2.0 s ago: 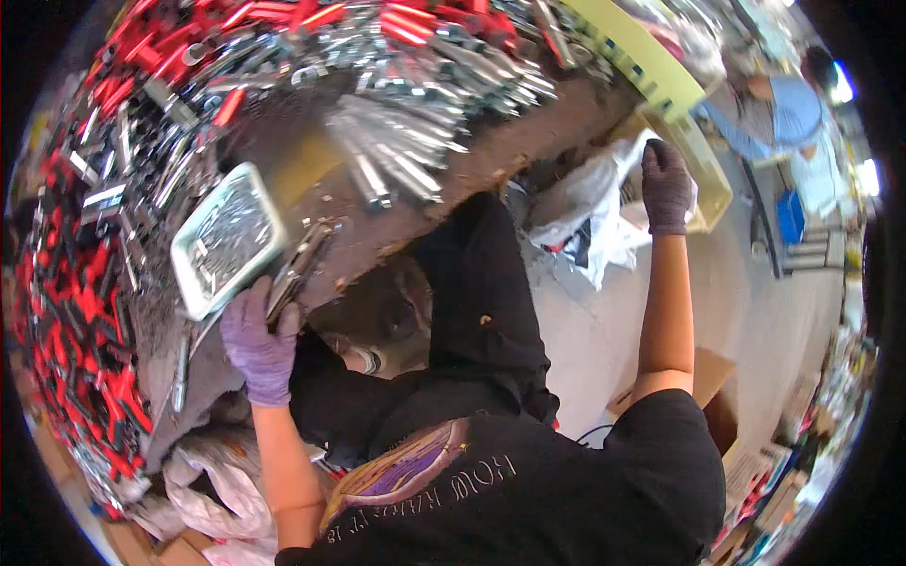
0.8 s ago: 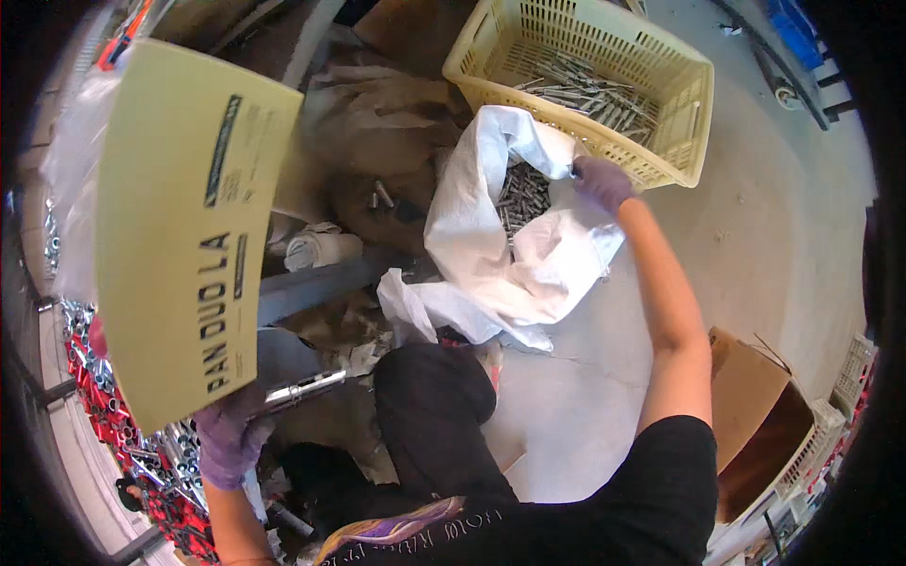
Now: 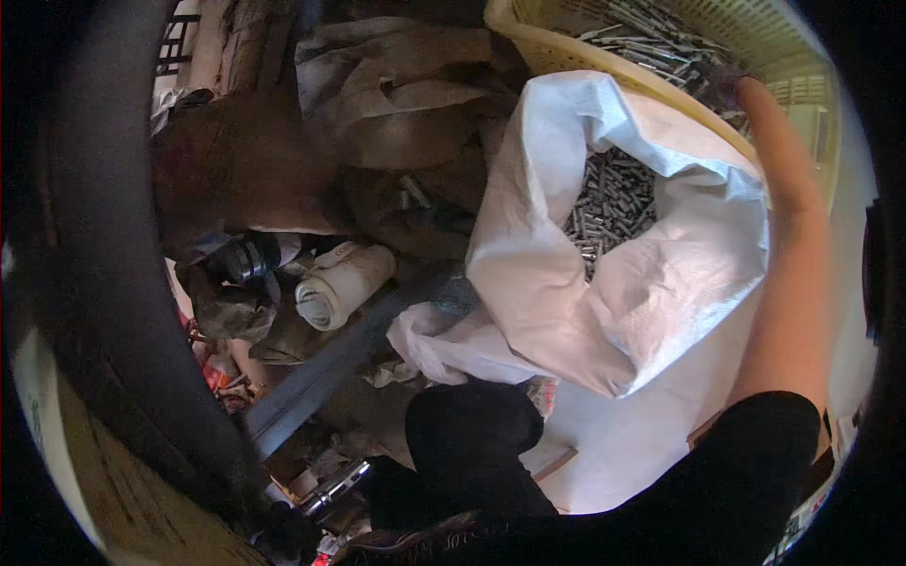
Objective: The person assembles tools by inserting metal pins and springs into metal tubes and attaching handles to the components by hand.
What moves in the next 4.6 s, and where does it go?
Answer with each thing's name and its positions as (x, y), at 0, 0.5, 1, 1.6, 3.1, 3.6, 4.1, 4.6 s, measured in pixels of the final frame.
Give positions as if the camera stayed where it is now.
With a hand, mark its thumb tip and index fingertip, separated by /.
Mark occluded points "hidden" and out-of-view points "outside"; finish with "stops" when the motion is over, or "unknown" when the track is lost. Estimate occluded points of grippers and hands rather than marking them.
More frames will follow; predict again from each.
slotted chrome tube: (331, 492) (336, 506) (351, 491) outside (299, 543) stops
steel rod: hidden hidden (759, 36) outside (256, 565) (253, 560) (251, 565) (246, 557)
left hand: (373, 455)/(358, 434) (307, 456)/(298, 439) (328, 527)/(318, 515) outside (312, 543)/(295, 540) stops
right hand: (689, 97)/(679, 71) (665, 78)/(664, 70) (751, 84)/(735, 60) outside outside outside/(235, 565) outside/(242, 565) (228, 562)/(235, 562)

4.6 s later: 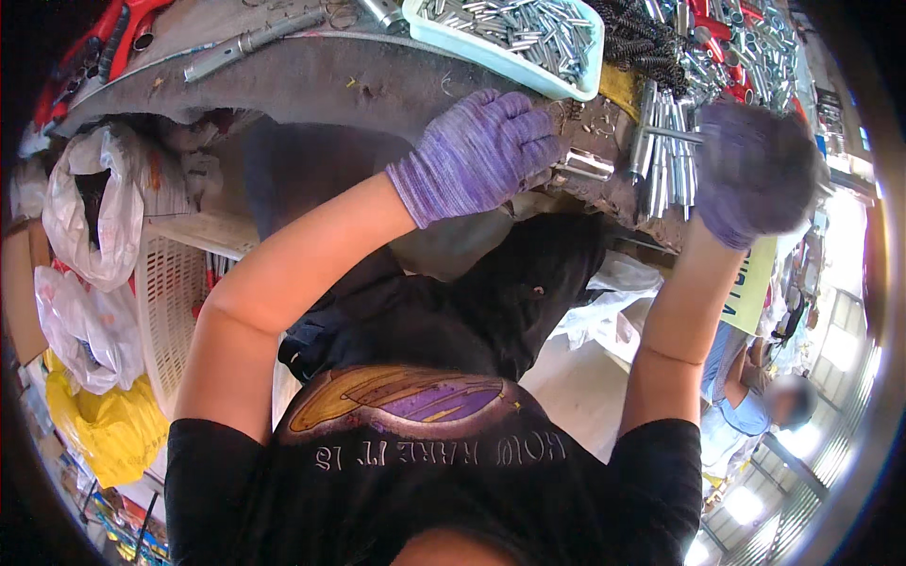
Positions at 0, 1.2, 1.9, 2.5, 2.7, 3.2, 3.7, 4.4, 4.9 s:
slotted chrome tube: (566, 161) (558, 159) (513, 234) (543, 30) outside (507, 115) (455, 100) (398, 90) (401, 88)
steel rod: (701, 139) (694, 67) hidden hidden hidden (678, 54) stops
stepped steel rod: (253, 42) (253, 42) (253, 42) (272, 62) (360, 89) (477, 163) (412, 179) (371, 176) (373, 176)
left hand: (531, 171)/(547, 143) (538, 177)/(552, 131) (414, 192)/(405, 148) (241, 93)/(257, 74) (313, 97)/(348, 101) (466, 79)/(523, 115) (435, 140)/(466, 128) (379, 125)/(413, 99) (388, 126)/(425, 109)
right hand: (745, 127)/(728, 121) (682, 59)/(686, 63) (534, 248)/(547, 193) (614, 11)/outside outside (533, 3)/(522, 40) (500, 11)/outside (480, 35)/(468, 27) (468, 37)/(471, 16)

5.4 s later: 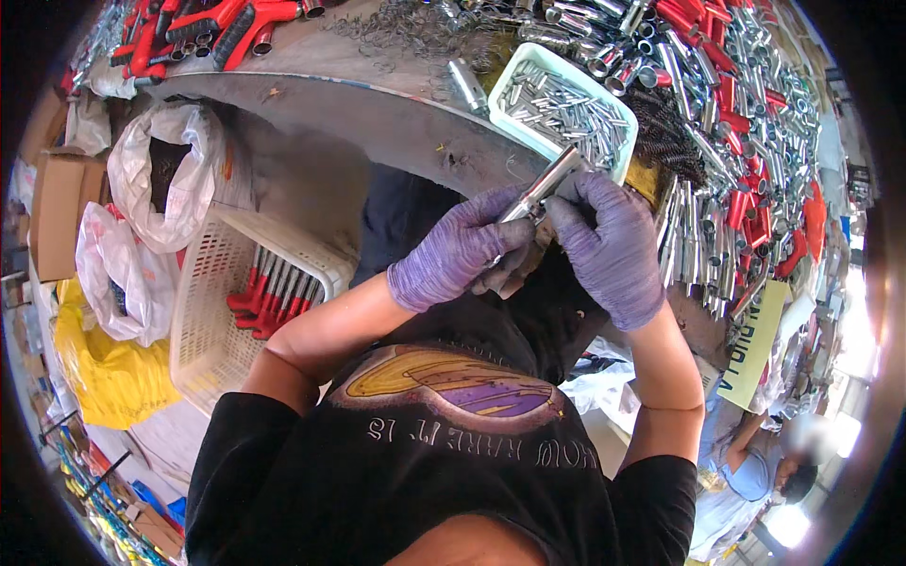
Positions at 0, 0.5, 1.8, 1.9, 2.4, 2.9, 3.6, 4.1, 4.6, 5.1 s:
slotted chrome tube: (538, 195) (578, 237) (554, 227) (559, 211) (512, 183) (567, 236) (509, 235) (486, 171) (461, 109) (445, 98)
red metal sleeve: (655, 78) (655, 78) (655, 78) (655, 78) (646, 99) (632, 195) (553, 200) (477, 102) (516, 102) (495, 75)
left hand: (525, 226)/(544, 210) (564, 272)/(577, 206) (531, 263)/(546, 205) (534, 250)/(537, 193) (505, 201)/(512, 194) (556, 250)/(565, 262) (532, 222)/(537, 238) (467, 137)/(475, 132) (493, 142)/(502, 84) (473, 120)/(473, 75)
right hand: (549, 208)/(564, 197) (601, 268)/(620, 215) (580, 237)/(583, 197) (644, 95)/(649, 93) (667, 109)/(665, 91) (652, 204)/(636, 161) (638, 101)/(645, 84) (695, 95)/(701, 94) (572, 39)/(543, 21) outside

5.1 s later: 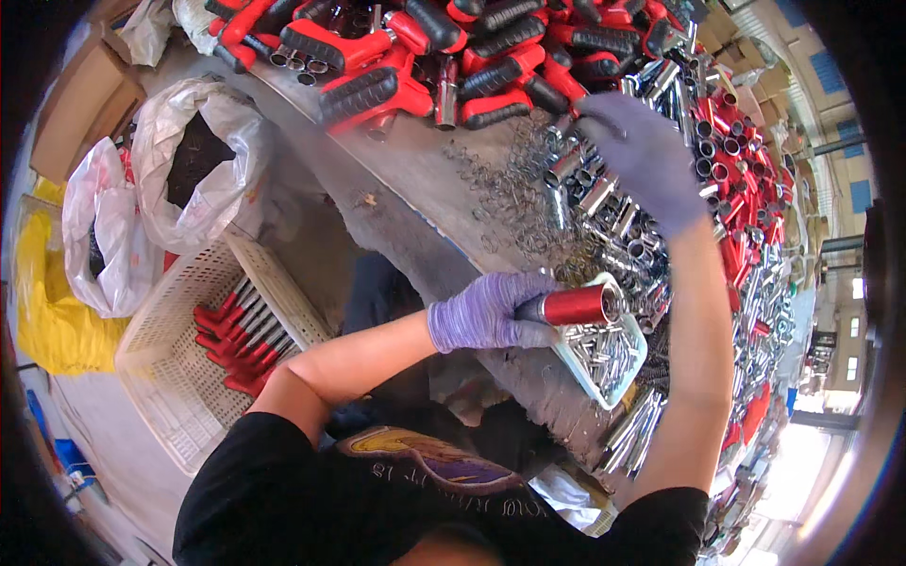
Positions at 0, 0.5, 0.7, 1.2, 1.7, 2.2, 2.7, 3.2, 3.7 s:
slotted chrome tube: (532, 308) (529, 298) (527, 294) (553, 328) (569, 377) (582, 401) (581, 396) (571, 402) (567, 406)
red metal sleeve: (578, 306) (574, 288) (568, 277) (593, 300) (613, 393) (617, 426) (620, 416) (611, 427) (603, 432)
coil spring: (634, 301) (628, 273) (616, 243) (631, 232) (652, 395) hidden hidden hidden hidden
red and black pistol handle: (545, 85) (513, 63) (653, 145) (646, 360) (716, 451) (654, 452) (659, 445) (657, 451) (648, 458)
left hand: (548, 345)/(562, 296) (551, 333)/(556, 287) (551, 324)/(558, 282) (580, 360)/(582, 319) (573, 423)/(607, 360) (573, 421)/(606, 393) (570, 414)/(597, 380) (564, 427)/(586, 392) (561, 437)/(580, 407)
right hand: (591, 122)/(587, 102) (536, 79)/(531, 51) (654, 142)/(663, 117) (611, 383)/(655, 339) (704, 463)/(740, 419) (649, 465)/(665, 443) (651, 459)/(668, 431) (644, 464)/(661, 434) (632, 465)/(654, 435)

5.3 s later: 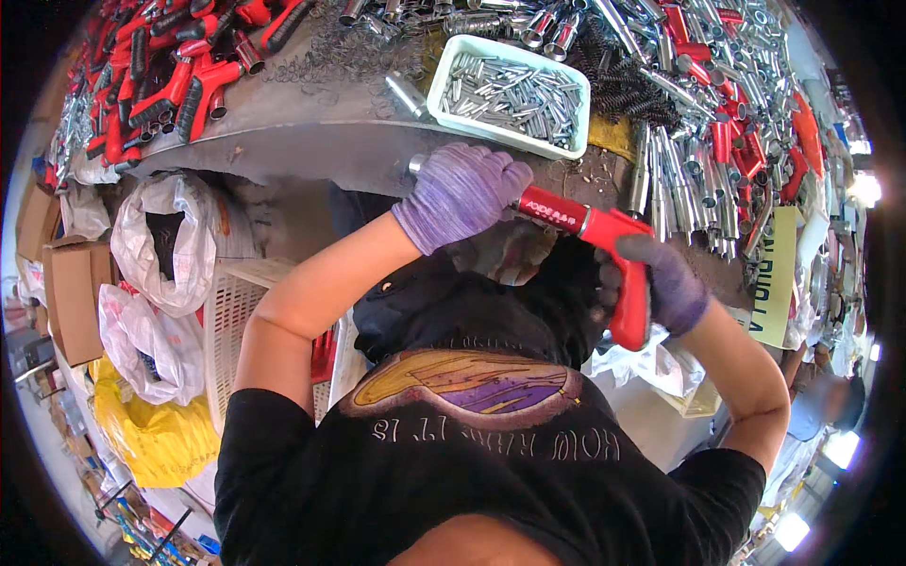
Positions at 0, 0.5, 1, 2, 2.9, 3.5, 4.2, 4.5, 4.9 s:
slotted chrome tube: hidden (495, 192) (458, 102) hidden hidden hidden hidden hidden hidden
stepped steel rod: (419, 167) (408, 120) (394, 59) hidden hidden hidden hidden hidden hidden
red metal sleeve: (551, 211) (545, 205) (534, 162) hidden (508, 238) hidden hidden hidden hidden
red and black pistol handle: (627, 262) (621, 237) (616, 239) hidden hidden hidden hidden hidden hidden
chrome nozzle tube: hidden hidden hidden (574, 166) (512, 177) (573, 182) (577, 189) (573, 198) (567, 202)
small metal nozzle tip: hidden hidden hidden hidden hidden (634, 172) (617, 168) (619, 182) (617, 193)
left hand: (509, 199)/(515, 176) (517, 211)/(522, 171) (445, 122)/(401, 66) (559, 209)/(551, 173) (527, 215)/(517, 189) (557, 220)/(551, 179) (564, 226)/(565, 184) (560, 234)/(561, 192) (561, 233)/(559, 199)
right hand: (619, 266)/(628, 228) (612, 237)/(617, 213) (593, 294)/(608, 230) (615, 150)/(610, 135) (769, 141)/(772, 137) (631, 183)/(619, 140) (626, 171)/(614, 139) (613, 196)/(604, 151) (583, 218)/(593, 168)

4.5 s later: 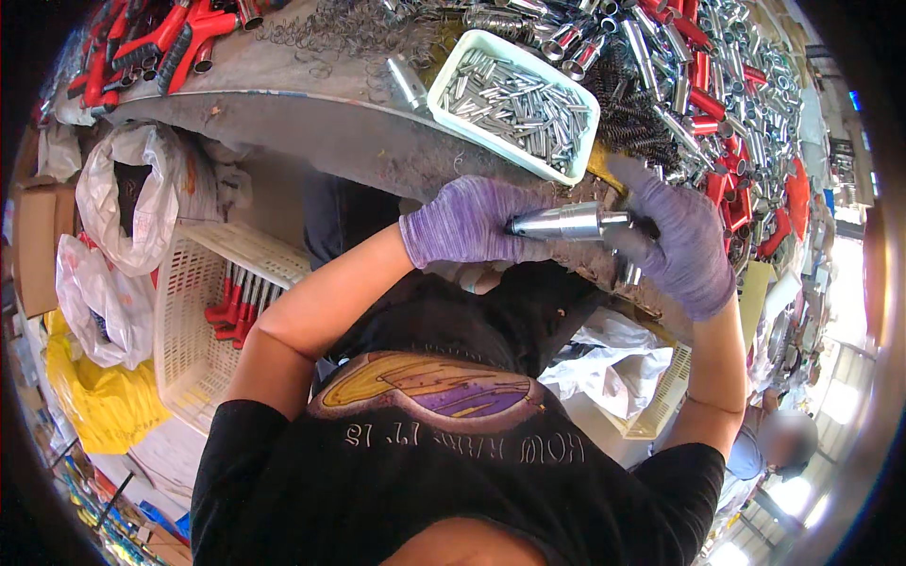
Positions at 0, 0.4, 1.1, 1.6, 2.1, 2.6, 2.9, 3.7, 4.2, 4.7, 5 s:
slotted chrome tube: hidden hidden (412, 264) hidden hidden hidden hidden hidden (447, 252) hidden hidden
red metal sleeve: hidden hidden (445, 301) (448, 289) (447, 285) hidden hidden hidden (482, 283) (284, 278) hidden
red and black pistol handle: hidden hidden (475, 341) (462, 307) (462, 302) hidden hidden hidden (515, 337) (326, 329) (263, 362)
chrome nozzle tube: (561, 222) (556, 227) (375, 227) (427, 270) (425, 269) hidden hidden hidden (415, 219) (230, 239) (240, 304)
small metal nozzle tip: (616, 221) (608, 228) (359, 213) hidden hidden hidden hidden hidden (391, 198) (206, 222) hidden
left hand: (540, 257)/(548, 213) (541, 257)/(545, 220) (407, 231)/(409, 236) (453, 294)/(460, 294) (454, 294)/(460, 293) (464, 275)/(466, 249) (488, 333)/(500, 302) (452, 285)/(460, 269) (403, 196)/(417, 193) (254, 249)/(269, 252) (265, 331)/(263, 330)
right hand: (607, 234)/(607, 186) (571, 249)/(591, 200) (483, 368)/(465, 323) (453, 324)/(452, 295) (449, 315)/(450, 288) (440, 272)/(448, 247) (450, 295)/(459, 272) (415, 284)/(413, 267) (509, 315)/(492, 316) (351, 334)/(346, 303) (430, 305)/(427, 292)

